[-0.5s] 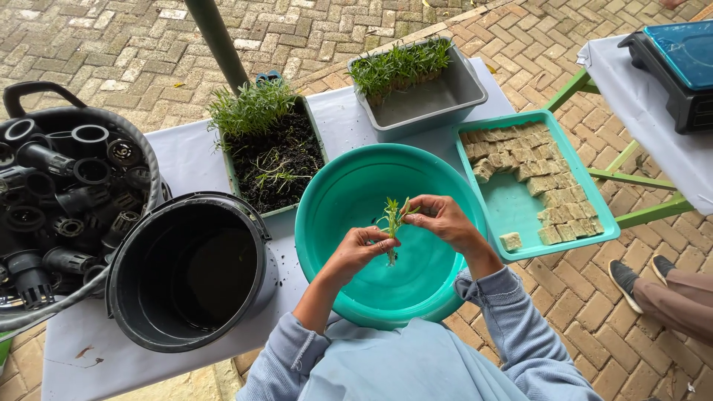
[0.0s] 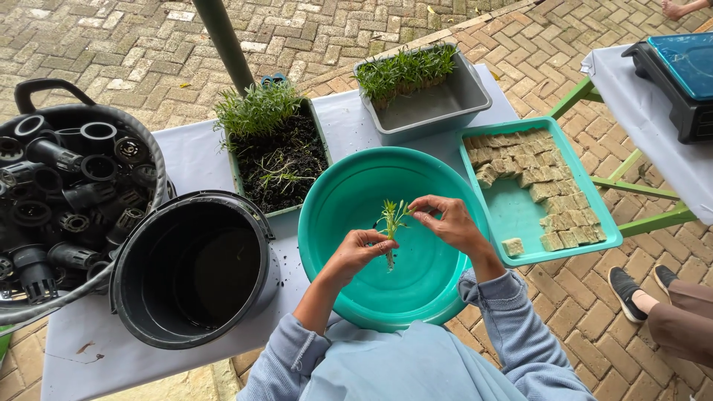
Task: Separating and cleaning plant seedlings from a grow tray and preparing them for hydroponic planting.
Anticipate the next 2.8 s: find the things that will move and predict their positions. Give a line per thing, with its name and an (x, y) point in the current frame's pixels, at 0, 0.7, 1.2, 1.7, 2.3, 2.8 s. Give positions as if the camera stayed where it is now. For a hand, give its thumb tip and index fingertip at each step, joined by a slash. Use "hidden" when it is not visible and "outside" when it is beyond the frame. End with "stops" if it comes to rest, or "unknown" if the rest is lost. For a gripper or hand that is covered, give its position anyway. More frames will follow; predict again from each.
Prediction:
bunch of green seedlings: (392, 224) (371, 219) (374, 226) (353, 237) (346, 236) (347, 237)
tan rockwool cube: (486, 176) (486, 176) (486, 176) (485, 177) (459, 167) (398, 222)
left hand: (393, 244)/(397, 246) (376, 239)/(374, 237) (376, 247)/(378, 242) (354, 253)/(351, 248) (347, 249)/(348, 243) (346, 249)/(346, 242)
right hand: (414, 214)/(411, 208) (417, 242)/(411, 235) (445, 201)/(444, 198) (483, 195)/(481, 175) (456, 176)/(458, 158) (398, 228)/(399, 219)

